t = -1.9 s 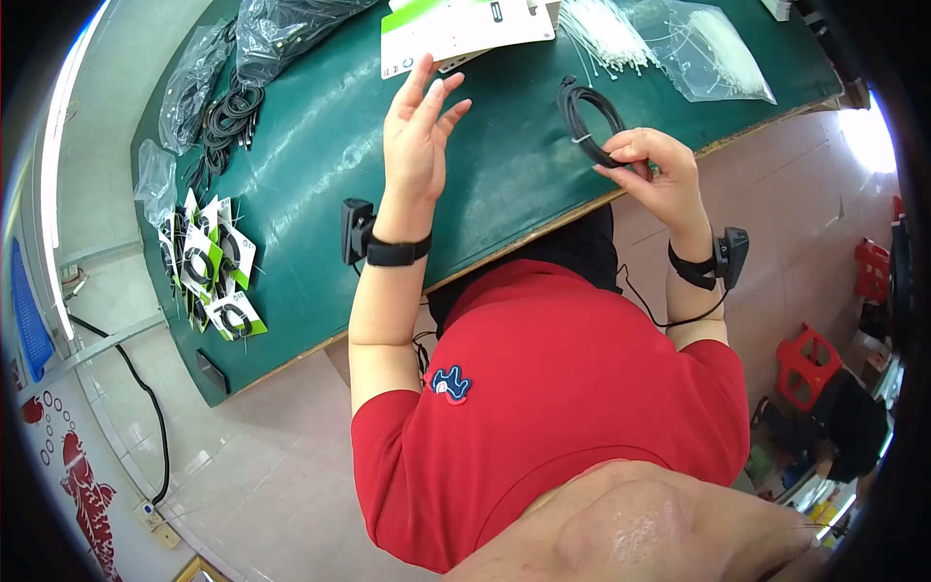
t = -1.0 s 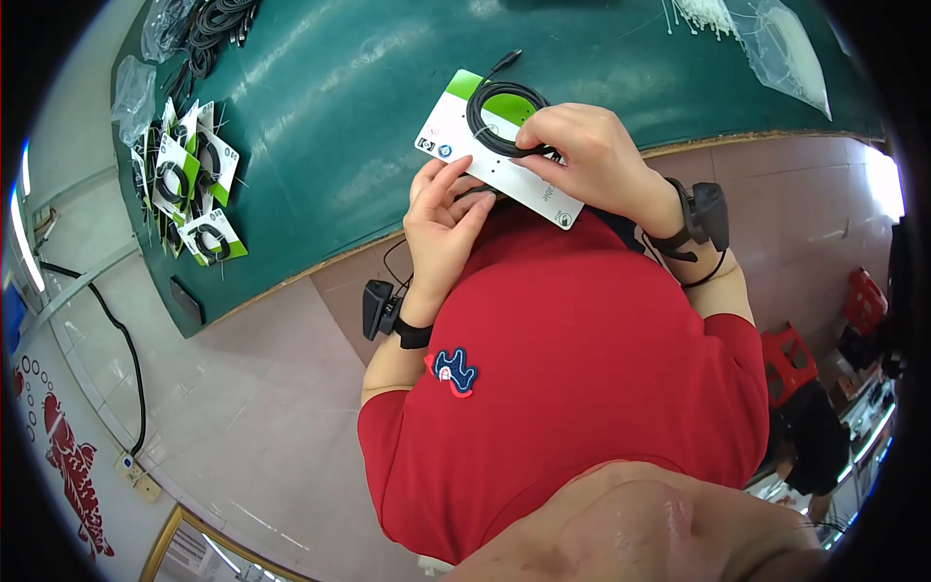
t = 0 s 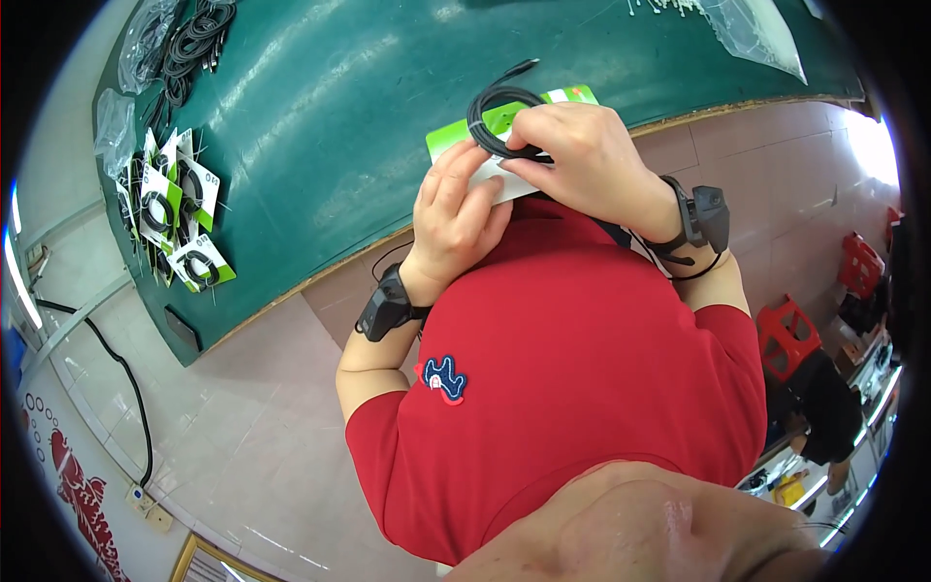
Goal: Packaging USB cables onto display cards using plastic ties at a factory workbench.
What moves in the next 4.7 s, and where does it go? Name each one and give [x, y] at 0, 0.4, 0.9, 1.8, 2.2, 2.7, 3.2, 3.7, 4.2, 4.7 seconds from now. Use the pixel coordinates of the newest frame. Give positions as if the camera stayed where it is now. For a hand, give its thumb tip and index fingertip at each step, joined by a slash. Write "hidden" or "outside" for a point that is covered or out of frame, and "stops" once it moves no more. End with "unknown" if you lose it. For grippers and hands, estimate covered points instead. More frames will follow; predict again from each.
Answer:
coiled black USB cable: [506, 121] [507, 131] [507, 135] [511, 117] [510, 109] [509, 98] [559, 197] hidden hidden hidden
green and white display card: [509, 143] [522, 142] [520, 148] [549, 134] [460, 78] [423, 85] [513, 129] [527, 151] [527, 164] [529, 168]
white plastic zip tie: hidden hidden hidden hidden hidden outside [611, 2] [506, 61] [493, 82] [496, 97]
left hand: [501, 195]/[503, 181] [505, 191]/[510, 181] [503, 190]/[522, 177] [499, 166]/[512, 153] [398, 136]/[391, 119] [360, 146]/[352, 121] [449, 138]/[457, 123] [478, 154]/[484, 140] [486, 158]/[487, 143] [488, 159]/[487, 143]
right hand: [514, 152]/[527, 136] [524, 172]/[525, 153] [553, 176]/[543, 159] [617, 38]/[615, 29] [635, 10]/[631, 5] outside outside [516, 29]/[519, 10] [503, 55]/[499, 41] [498, 71]/[487, 53]

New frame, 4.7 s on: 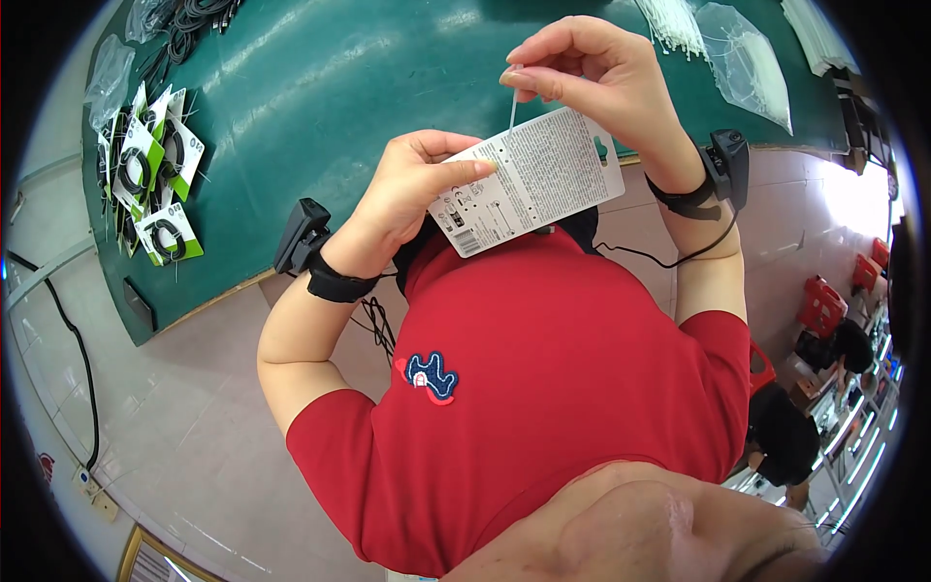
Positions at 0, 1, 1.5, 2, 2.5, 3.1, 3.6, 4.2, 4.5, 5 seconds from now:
green and white display card: [527, 179] [510, 204] [505, 206] [505, 209] [503, 214] [503, 214] [505, 215] [512, 216] [521, 215] [543, 239]
white plastic zip tie: [515, 105] [502, 173] hidden hidden hidden hidden hidden hidden hidden [518, 204]
left hand: [489, 165]/[487, 149] [489, 184]/[492, 168] [483, 186]/[484, 169] [484, 192]/[487, 174] [491, 195]/[487, 180] [493, 194]/[487, 184] [498, 195]/[492, 185] [505, 198]/[499, 188] [508, 204]/[501, 194] [487, 246]/[491, 233]
right hand: [522, 80]/[515, 61] [525, 177]/[515, 165] [518, 179]/[510, 165] [521, 183]/[512, 169] [523, 192]/[506, 180] [522, 191]/[508, 179] [527, 196]/[515, 187] [538, 199]/[520, 191] [553, 176]/[537, 167] [545, 188]/[549, 207]

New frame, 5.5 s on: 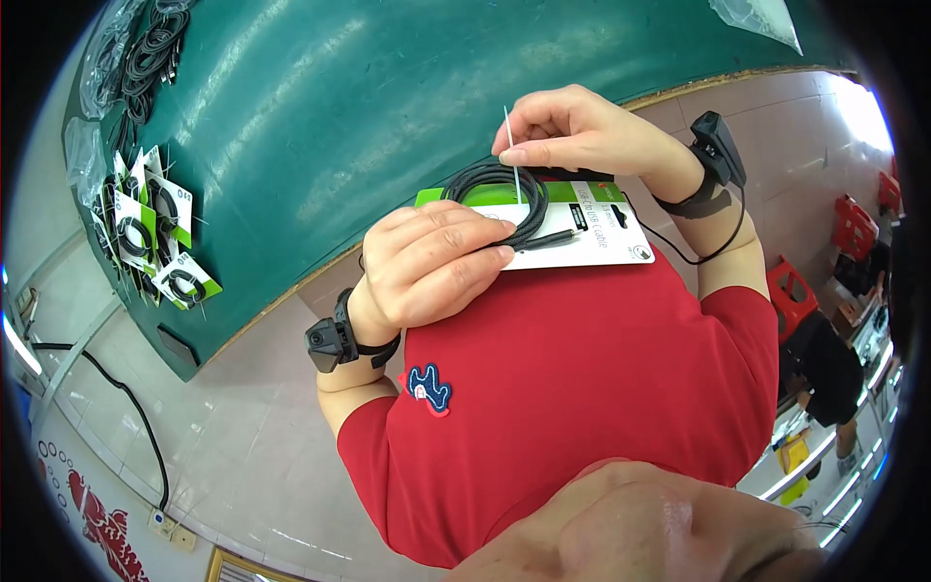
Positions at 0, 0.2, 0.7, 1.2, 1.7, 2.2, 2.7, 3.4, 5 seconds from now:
coiled black USB cable: [495, 201] [498, 200] hidden hidden hidden hidden hidden [545, 211] [550, 213]
green and white display card: [538, 224] [541, 222] [544, 202] [558, 201] [541, 191] [539, 196] [546, 194] [567, 226] [561, 220]
white plastic zip tie: [514, 156] [514, 175] [501, 145] [519, 155] [519, 160] [520, 161] [526, 177] [534, 202] [537, 210]
left hand: [494, 250]/[497, 250] [493, 243]/[496, 237] [506, 200]/[497, 187] [528, 191]/[514, 182] [518, 175]/[498, 164] [521, 175]/[501, 166] [518, 188]/[499, 179] [519, 237]/[512, 229] [521, 228]/[513, 222]
right hand: [511, 158]/[511, 164] [506, 152]/[493, 161] [496, 122]/[477, 126] [507, 123]/[487, 122] [544, 158]/[528, 162] [535, 165]/[523, 165] [531, 156]/[525, 155] [543, 188]/[544, 187] [549, 200]/[541, 186]

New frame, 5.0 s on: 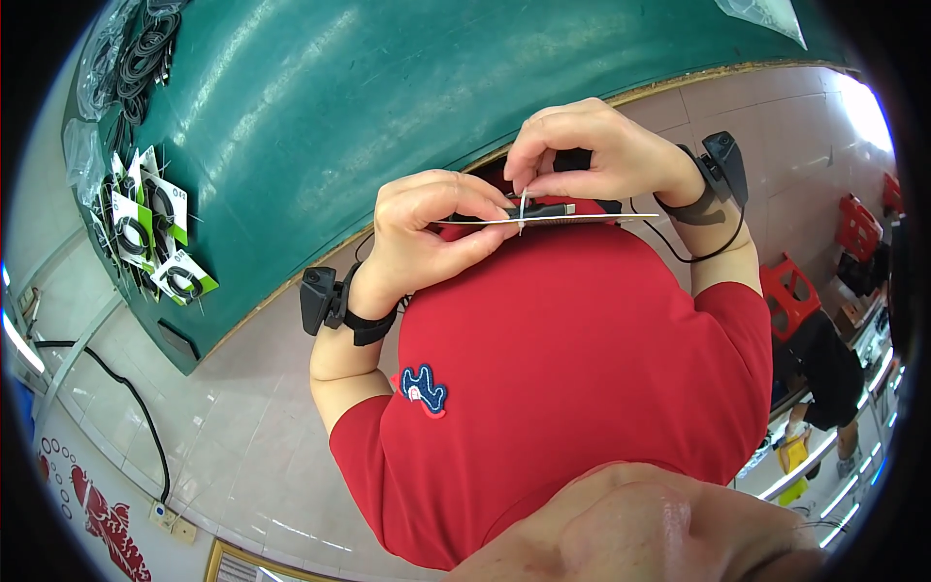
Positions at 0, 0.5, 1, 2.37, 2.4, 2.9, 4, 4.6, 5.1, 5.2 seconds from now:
coiled black USB cable: [535, 211] [534, 207] [536, 203] [365, 82] [365, 82] [395, 89] [380, 83] [390, 88] [391, 96] [381, 98]
green and white display card: [547, 218] [549, 215] [546, 213] [394, 73] [394, 73] [420, 86] [406, 76] [416, 80] stops
white plastic zip tie: [522, 208] [520, 215] [520, 219] [397, 109] [398, 109] [417, 113] [396, 105] [397, 110] [419, 127] [418, 131]
left hand: [506, 226]/[497, 220] [505, 221]/[497, 214] [504, 218]/[495, 209] [374, 116]/[349, 129] [375, 118]/[351, 130] [396, 137]/[375, 136] [380, 121]/[364, 119] [392, 124]/[373, 123] [394, 130]/[375, 129] [389, 135]/[369, 135]
right hand: [534, 197]/[526, 183] [532, 187]/[526, 189] [532, 196]/[528, 194] [432, 132]/[428, 123] [434, 131]/[430, 122] [451, 119]/[451, 111] [425, 114]/[420, 110] [426, 126]/[426, 117] [454, 154]/[460, 147] [458, 155]/[460, 145]

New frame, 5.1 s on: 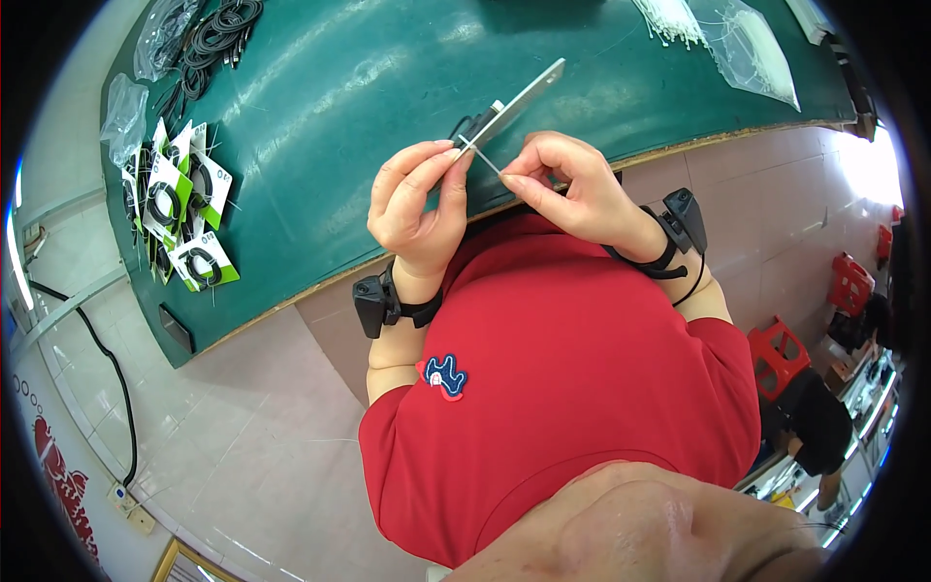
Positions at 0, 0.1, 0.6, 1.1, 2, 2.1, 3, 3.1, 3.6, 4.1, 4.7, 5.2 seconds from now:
coiled black USB cable: [470, 128] [461, 127] [467, 146] [491, 145] [514, 158] [515, 158] [525, 163] [526, 164] [526, 170] [538, 190] [548, 198] [553, 210]
green and white display card: [498, 119] [493, 122] [514, 133] [527, 139] [530, 160] [531, 160] [532, 161] [531, 162] [534, 167] [542, 188] [552, 195] [555, 209]
white plastic zip tie: [484, 159] [483, 162] [492, 166] [518, 155] hidden hidden hidden hidden hidden hidden hidden hidden
left hand: [465, 157]/[454, 151] [460, 160]/[448, 155] [488, 182]/[486, 179] [509, 198]/[503, 176] [520, 202]/[526, 192] [520, 202]/[526, 193] [500, 159]/[506, 145] [499, 158]/[507, 147] [500, 163]/[493, 135] [513, 183]/[510, 154] [534, 190]/[526, 161] [527, 211]/[526, 188]
right hand: [510, 186]/[515, 181] [512, 187]/[515, 180] [516, 183]/[500, 167] [544, 176]/[532, 161] [555, 191]/[549, 171] [557, 192]/[552, 173] [528, 134]/[521, 121] [526, 137]/[518, 126] [530, 140]/[526, 132] [541, 163]/[538, 154] [558, 177]/[554, 165] [565, 194]/[569, 167]

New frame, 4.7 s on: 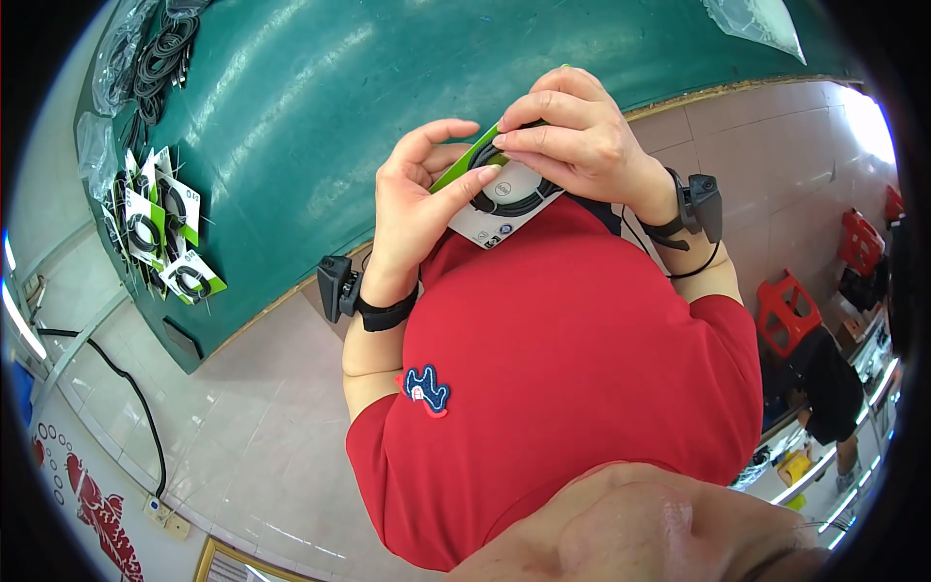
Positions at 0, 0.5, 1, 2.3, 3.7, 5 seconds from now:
coiled black USB cable: [509, 178] [515, 191] [517, 196] [444, 147] hidden hidden
green and white display card: [514, 173] [518, 190] [520, 195] [463, 122] [507, 157] [501, 179]
white plastic zip tie: hidden hidden hidden [503, 160] [465, 123] [469, 122]
white plastic zip tie: hidden hidden hidden hidden [530, 62] [478, 111]
left hand: [491, 171]/[482, 137] [489, 192]/[485, 167] [496, 202]/[491, 174] [408, 154]/[397, 133] [465, 191]/[468, 186] [475, 229]/[475, 221]
right hand: [519, 152]/[510, 141] [527, 172]/[526, 142] [528, 184]/[526, 148] outside outside [462, 51]/[462, 63]

